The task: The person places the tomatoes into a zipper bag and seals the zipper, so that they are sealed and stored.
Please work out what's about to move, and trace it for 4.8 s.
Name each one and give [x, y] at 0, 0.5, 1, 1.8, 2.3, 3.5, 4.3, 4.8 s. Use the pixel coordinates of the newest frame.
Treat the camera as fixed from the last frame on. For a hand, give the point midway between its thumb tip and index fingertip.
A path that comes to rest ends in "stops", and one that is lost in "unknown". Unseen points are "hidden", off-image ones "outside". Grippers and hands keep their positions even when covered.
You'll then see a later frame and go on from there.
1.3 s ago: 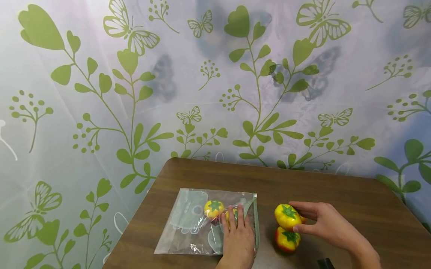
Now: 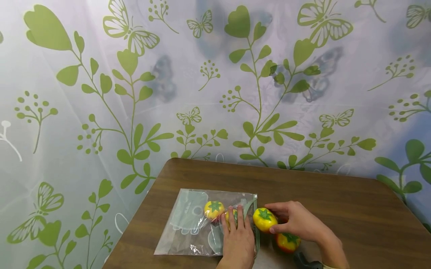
yellow-red tomato: [265, 220] [260, 222] [257, 224] [248, 225] [245, 224] [234, 220] stops
yellow-red tomato: [214, 211] [214, 211] [214, 211] [209, 207] [206, 205] [198, 203] stops
yellow-red tomato: [232, 217] [232, 217] [232, 217] [226, 217] [223, 216] [216, 212] stops
right hand: [269, 220] [264, 224] [260, 225] [251, 225] [252, 225] [242, 225] [274, 217] [298, 216]

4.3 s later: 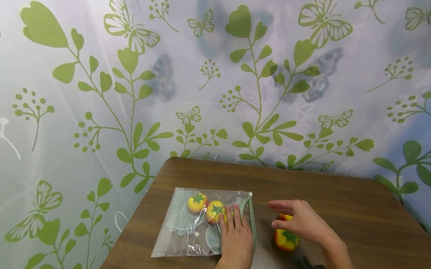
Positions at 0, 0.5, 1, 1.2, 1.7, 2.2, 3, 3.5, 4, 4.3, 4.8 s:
yellow-red tomato: [289, 217] [289, 217] [289, 217] [289, 217] [289, 217] [289, 217] [291, 216] [294, 214] [295, 216] [290, 216] [272, 220]
right hand: [274, 216] [297, 215] [314, 216] [317, 216] [319, 217] [312, 216] [300, 215] [302, 213] [304, 214] [298, 216] [279, 220]

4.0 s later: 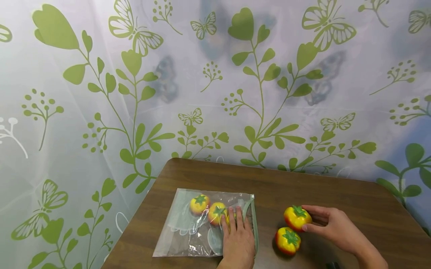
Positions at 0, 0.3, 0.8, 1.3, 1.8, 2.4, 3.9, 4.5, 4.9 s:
yellow-red tomato: [236, 220] [236, 220] [236, 220] [236, 220] [236, 220] [232, 218] [217, 218] stops
yellow-red tomato: [297, 218] [291, 219] [273, 222] [261, 223] [259, 224] [254, 223] [236, 222] stops
yellow-red tomato: [218, 214] [218, 214] [218, 214] [218, 214] [218, 214] [214, 209] [211, 199] stops
right hand: [306, 217] [299, 218] [280, 222] [266, 224] [264, 226] [259, 226] [246, 226] [255, 224] [276, 222]

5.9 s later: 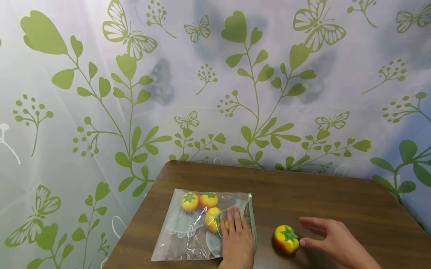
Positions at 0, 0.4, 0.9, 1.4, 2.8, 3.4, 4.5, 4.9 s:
yellow-red tomato: [215, 220] [215, 220] [215, 220] [215, 220] [215, 220] [215, 220] [206, 221] [203, 221]
yellow-red tomato: [232, 224] [232, 224] [232, 224] [232, 224] [232, 224] [232, 224] [225, 232] [223, 236]
yellow-red tomato: [286, 239] [286, 239] [286, 239] [285, 239] [267, 223] [252, 216] [234, 211] [228, 213]
left hand: [249, 228] [248, 229] [248, 228] [248, 228] [250, 233] [252, 236] [254, 228] [260, 231]
right hand: [304, 231] [307, 234] [305, 237] [298, 239] [273, 223] [256, 216] [249, 219] [256, 216]

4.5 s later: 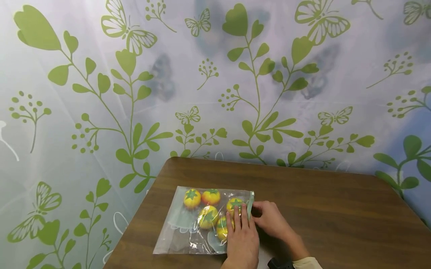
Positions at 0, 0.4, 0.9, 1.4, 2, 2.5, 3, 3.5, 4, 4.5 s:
clear zipper bag: [206, 220] [206, 222] [207, 224] [211, 226] [214, 225] [224, 228] [238, 231] [240, 231] [239, 228] hidden
yellow-red tomato: [207, 217] [204, 217] [204, 217] hidden hidden [206, 231] [230, 242] [231, 243] [229, 239] hidden
yellow-red tomato: [226, 228] [224, 232] [224, 232] [224, 232] [225, 232] [230, 238] [255, 243] [255, 244] [253, 240] hidden
yellow-red tomato: [235, 207] [229, 209] [229, 209] [229, 209] [230, 208] [229, 213] [242, 221] [243, 222] [242, 219] hidden
yellow-red tomato: [192, 199] [192, 199] [192, 199] [192, 199] [192, 201] [198, 216] [206, 234] [206, 235] [207, 230] hidden
yellow-red tomato: [211, 197] [211, 197] [211, 197] hidden hidden [211, 207] [222, 216] [222, 217] [221, 214] hidden
left hand: [255, 224] [261, 227] [253, 201] [251, 190] [242, 191] [235, 183] [237, 178] [240, 176] [239, 175] unknown
right hand: [250, 215] [257, 212] [275, 242] outside [244, 253] [270, 243] [294, 219] [254, 178] [242, 173] unknown

